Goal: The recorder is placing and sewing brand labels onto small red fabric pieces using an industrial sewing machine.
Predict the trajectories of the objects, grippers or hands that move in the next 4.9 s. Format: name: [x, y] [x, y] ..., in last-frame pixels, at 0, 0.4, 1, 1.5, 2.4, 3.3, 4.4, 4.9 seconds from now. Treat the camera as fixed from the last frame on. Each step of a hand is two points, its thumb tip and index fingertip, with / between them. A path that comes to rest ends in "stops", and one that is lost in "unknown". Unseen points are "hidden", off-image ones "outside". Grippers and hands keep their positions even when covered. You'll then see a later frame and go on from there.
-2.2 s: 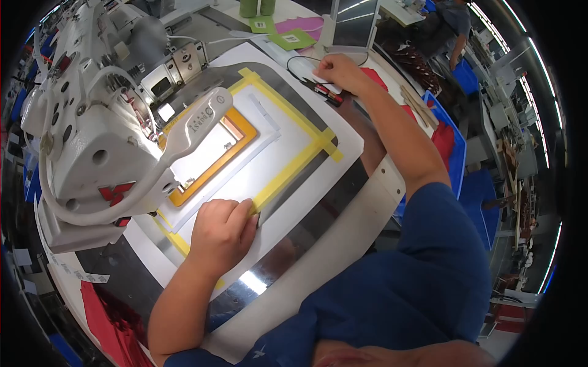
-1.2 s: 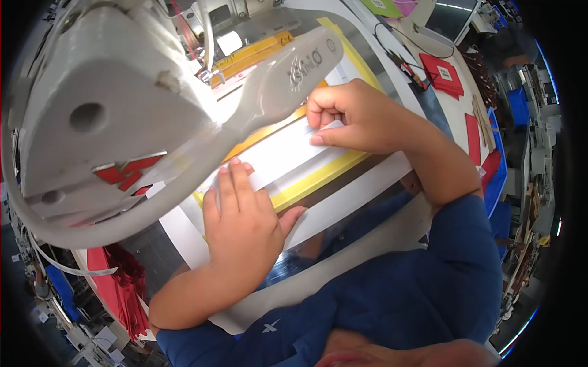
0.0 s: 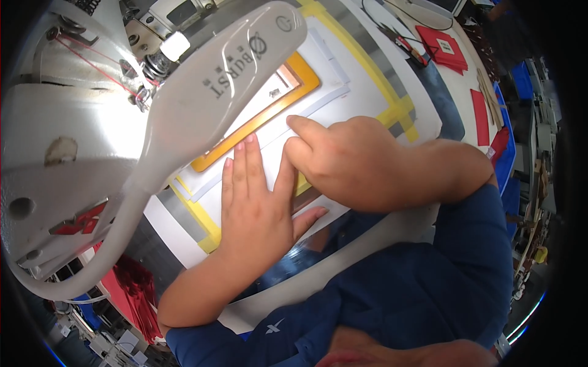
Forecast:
long red fabric panel: hidden hidden hidden hidden [107, 281] [94, 262] [162, 200] [227, 119]
left hand: [315, 208]/[285, 146] [311, 206]/[287, 142] [317, 203]/[291, 138] [317, 197]/[287, 143] [128, 280]/[117, 273] [117, 280]/[108, 271] [216, 246]/[171, 222] [219, 228]/[175, 192]
right hand: [324, 170]/[319, 155] [322, 155]/[321, 145] [312, 116]/[291, 93] [295, 124]/[268, 108] [316, 164]/[298, 155] [303, 194]/[289, 180] [249, 211]/[249, 185] [326, 137]/[317, 104]

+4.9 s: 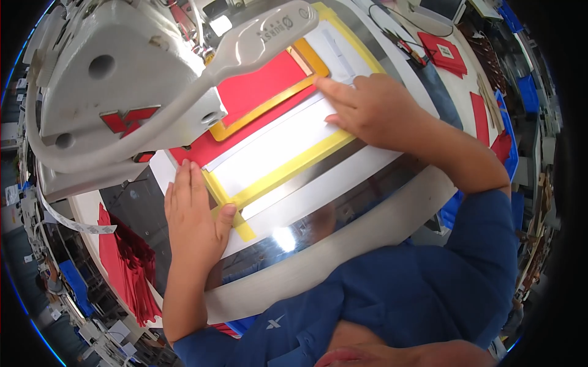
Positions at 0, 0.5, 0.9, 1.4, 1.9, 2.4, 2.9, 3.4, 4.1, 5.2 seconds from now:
long red fabric panel: [246, 99] [264, 94] [265, 89] [271, 89] [275, 88] [279, 114] [259, 85] [299, 104] [271, 120] [271, 120]
small red patch with white brand label: [445, 51] [445, 51] [445, 51] [445, 51] [445, 51] [445, 51] [445, 51] [445, 51] [430, 47] [268, 98]
left hand: [228, 200]/[190, 165] [281, 208]/[232, 157] [274, 209]/[237, 160] [273, 207]/[240, 162] [275, 208]/[230, 165] [278, 210]/[237, 165] [285, 212]/[254, 157] [283, 215]/[252, 162] [253, 194]/[207, 155] [254, 184]/[217, 152]
right hand: [333, 123]/[327, 93] [358, 112]/[354, 88] [355, 123]/[369, 113] [349, 129]/[360, 113] [354, 117]/[372, 107] [359, 116]/[372, 107] [365, 117]/[376, 106] [363, 118]/[373, 107] [432, 44]/[430, 35] [280, 67]/[271, 69]

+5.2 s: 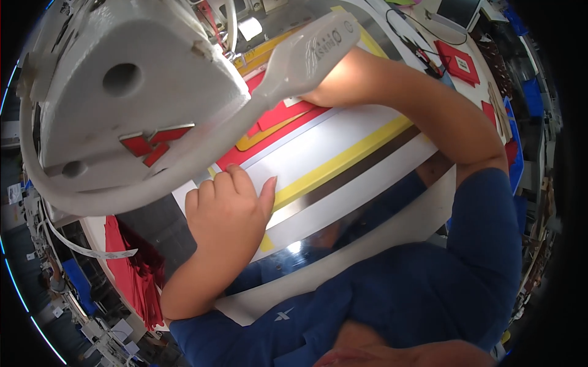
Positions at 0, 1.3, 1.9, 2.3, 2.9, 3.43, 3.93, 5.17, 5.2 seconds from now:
small red patch with white brand label: [285, 108] [263, 107] [253, 116] [247, 122] [257, 115] hidden hidden hidden hidden
left hand: [269, 195]/[231, 162] [277, 179]/[244, 138] [271, 182]/[240, 138] [273, 183]/[240, 139] [268, 184]/[242, 139] [308, 194]/[273, 141] [338, 180]/[312, 119] stops
right hand: [298, 76]/[288, 78] [283, 96]/[275, 94] [259, 102]/[252, 96] [237, 102]/[234, 97] [243, 93]/[232, 95] [253, 98]/[228, 89] [269, 81]/[251, 73] [260, 99]/[240, 89] [261, 99]/[239, 91]

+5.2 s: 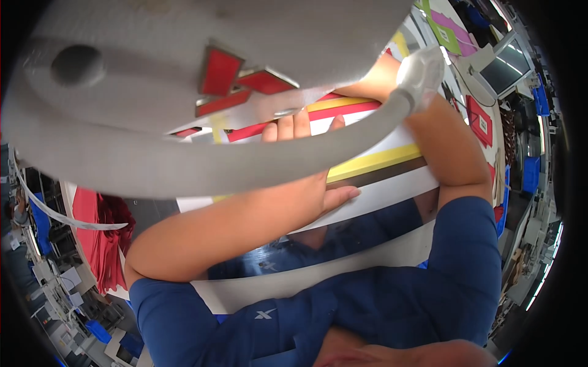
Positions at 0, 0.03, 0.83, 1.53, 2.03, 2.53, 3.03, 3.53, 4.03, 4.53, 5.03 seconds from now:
left hand: [348, 191]/[339, 122] [348, 193]/[339, 123] [345, 227]/[351, 162] [341, 241]/[352, 177] [320, 213]/[320, 148] [316, 181]/[307, 114] [315, 172]/[304, 109] [315, 174]/[304, 115] [311, 173]/[302, 120] [320, 167]/[309, 121] [313, 168]/[305, 123]
right hand: [299, 85]/[283, 68] [300, 86]/[282, 69] [308, 100]/[298, 91] [367, 103]/[353, 85] [366, 128]/[360, 104] [353, 137]/[353, 111] [353, 142]/[360, 107] [350, 146]/[363, 127] [348, 143]/[357, 119] [354, 141]/[365, 114] [354, 141]/[363, 107]

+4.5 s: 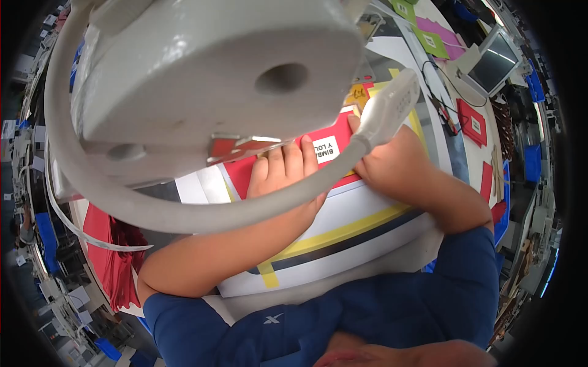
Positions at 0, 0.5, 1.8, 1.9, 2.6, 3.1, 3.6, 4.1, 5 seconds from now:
small red patch with white brand label: [323, 149] [323, 149] [309, 151] [301, 152] [265, 165] [268, 178] [273, 175] [268, 171] [274, 174]
left hand: [318, 184]/[304, 143] [311, 185]/[301, 145] [310, 197]/[310, 150] [306, 199]/[305, 151] [262, 207]/[254, 158] [273, 202]/[268, 142] [275, 203]/[270, 137] [258, 178]/[263, 140] [253, 182]/[259, 146]
right hand: [348, 158]/[356, 132] [347, 158]/[353, 125] [342, 158]/[348, 142] [341, 159]/[344, 147] [304, 171]/[296, 146] [291, 188]/[283, 155] [296, 189]/[291, 163] [307, 168]/[296, 155] [318, 208]/[306, 194]

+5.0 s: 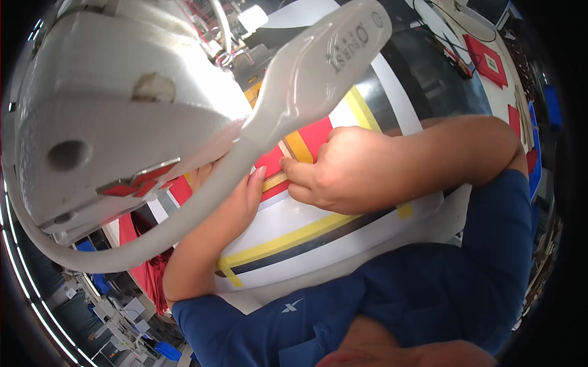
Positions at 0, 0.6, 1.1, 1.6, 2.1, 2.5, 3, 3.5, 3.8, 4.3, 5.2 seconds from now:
long red fabric panel: [273, 190] [273, 190] [273, 190] [273, 190] [273, 190] [273, 190] [273, 190] [316, 85] [211, 157] [177, 208] [235, 339]
small red patch with white brand label: [265, 162] [265, 161] [263, 153] [243, 118] [245, 121] [248, 124] [239, 117] [282, 85] [205, 149] [174, 202] [224, 344]
left hand: [256, 171]/[252, 133] [254, 177]/[254, 139] [244, 168]/[246, 133] [217, 140]/[221, 110] [216, 136]/[221, 109] [212, 144]/[208, 122] [157, 153]/[152, 142] [198, 129]/[193, 116] [157, 186]/[147, 176] [175, 197]/[173, 186] [219, 340]/[218, 338]
right hand: [327, 187]/[312, 174] [322, 192]/[307, 175] [312, 183]/[302, 168] [293, 160]/[288, 146] [309, 164]/[290, 140] [307, 173]/[285, 146] [337, 175]/[312, 151] [386, 183]/[371, 168] [385, 183]/[371, 166] [387, 187]/[372, 159] [372, 164]/[372, 153]

